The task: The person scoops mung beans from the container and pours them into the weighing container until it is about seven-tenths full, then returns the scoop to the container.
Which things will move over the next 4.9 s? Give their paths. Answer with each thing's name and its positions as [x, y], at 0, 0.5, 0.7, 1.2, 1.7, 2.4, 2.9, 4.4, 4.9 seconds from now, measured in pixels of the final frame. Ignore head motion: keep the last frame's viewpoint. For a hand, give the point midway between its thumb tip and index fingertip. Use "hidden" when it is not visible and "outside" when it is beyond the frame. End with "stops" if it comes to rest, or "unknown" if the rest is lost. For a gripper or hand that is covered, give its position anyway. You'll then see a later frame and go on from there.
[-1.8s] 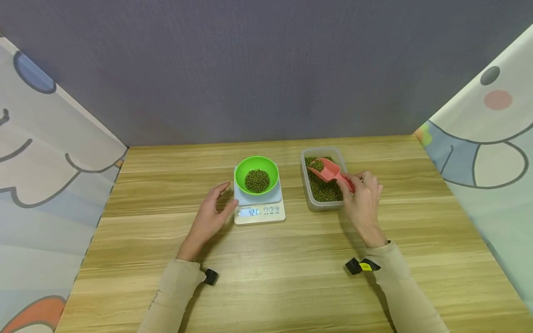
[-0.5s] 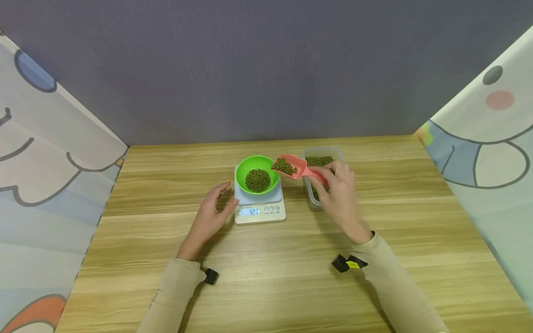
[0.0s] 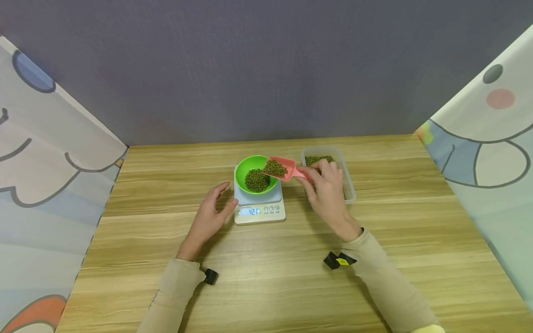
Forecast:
red plastic scoop: [286, 169] [285, 170] [284, 170] [283, 171] [281, 171] [311, 170] [335, 172] [329, 176] [327, 175]
right hand: [297, 175] [295, 173] [294, 173] [292, 174] [292, 175] [326, 176] [350, 181] [338, 182] [335, 180]

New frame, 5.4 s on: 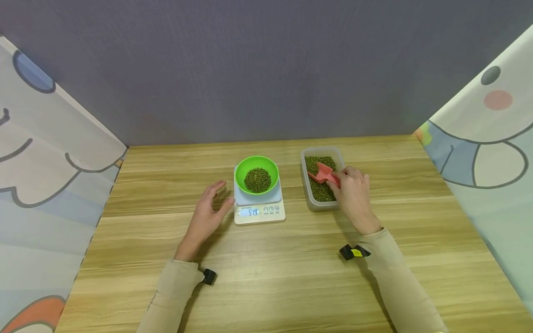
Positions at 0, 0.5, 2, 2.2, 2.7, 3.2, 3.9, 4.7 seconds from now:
red plastic scoop: [326, 174] [326, 172] [329, 172] [329, 171] [332, 170] [332, 167] [320, 166] [299, 168]
right hand: [333, 179] [333, 177] [338, 180] [339, 179] [342, 178] [343, 176] [330, 174] [309, 177]

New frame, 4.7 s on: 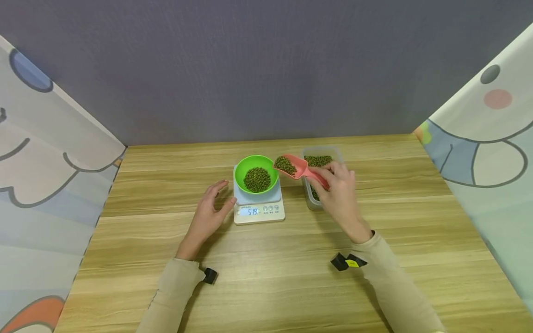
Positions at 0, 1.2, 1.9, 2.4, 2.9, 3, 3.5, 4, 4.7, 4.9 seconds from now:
red plastic scoop: [299, 167] [282, 168] [280, 169] [280, 167] [283, 168] [284, 169] [300, 171] [324, 173] [334, 181] [335, 183]
right hand: [309, 177] [291, 172] [289, 172] [289, 171] [294, 171] [295, 171] [313, 177] [339, 181] [348, 189] [348, 190]

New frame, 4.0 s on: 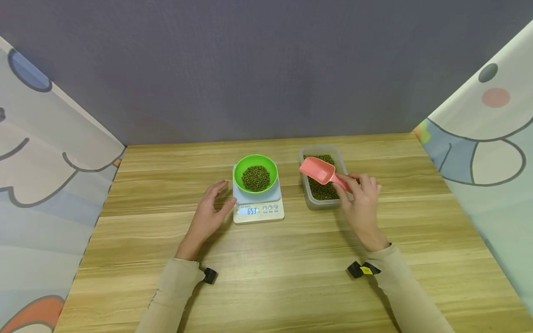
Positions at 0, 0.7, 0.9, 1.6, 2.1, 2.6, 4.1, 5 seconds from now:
red plastic scoop: [323, 172] [333, 180] [334, 182] [335, 183] [331, 180] [328, 177] [325, 173] [326, 172]
right hand: [338, 180] [347, 188] [348, 189] [348, 188] [341, 184] [337, 180] stops

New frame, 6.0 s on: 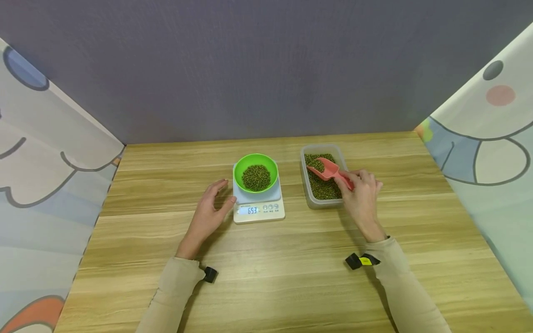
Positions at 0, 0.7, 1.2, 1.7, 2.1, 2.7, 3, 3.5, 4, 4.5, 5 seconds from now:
red plastic scoop: [331, 170] [332, 167] [322, 164] [304, 165] [289, 167] [283, 167] [282, 168] [280, 169] [279, 169] [287, 170] [314, 172]
right hand: [341, 178] [341, 175] [333, 173] [316, 174] [301, 173] [294, 171] [292, 171] [291, 172] [291, 173] [299, 173] [330, 176]

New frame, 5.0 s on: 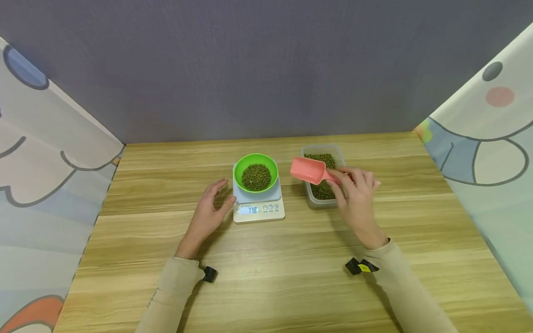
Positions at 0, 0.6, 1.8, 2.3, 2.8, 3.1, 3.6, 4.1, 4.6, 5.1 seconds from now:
red plastic scoop: [314, 172] [336, 179] [338, 189] [336, 188] [334, 183] [332, 181] [331, 178] [334, 176] stops
right hand: [329, 176] [353, 181] [349, 188] [349, 187] [346, 184] [344, 183] [344, 183] [346, 183] [348, 182] [350, 180]

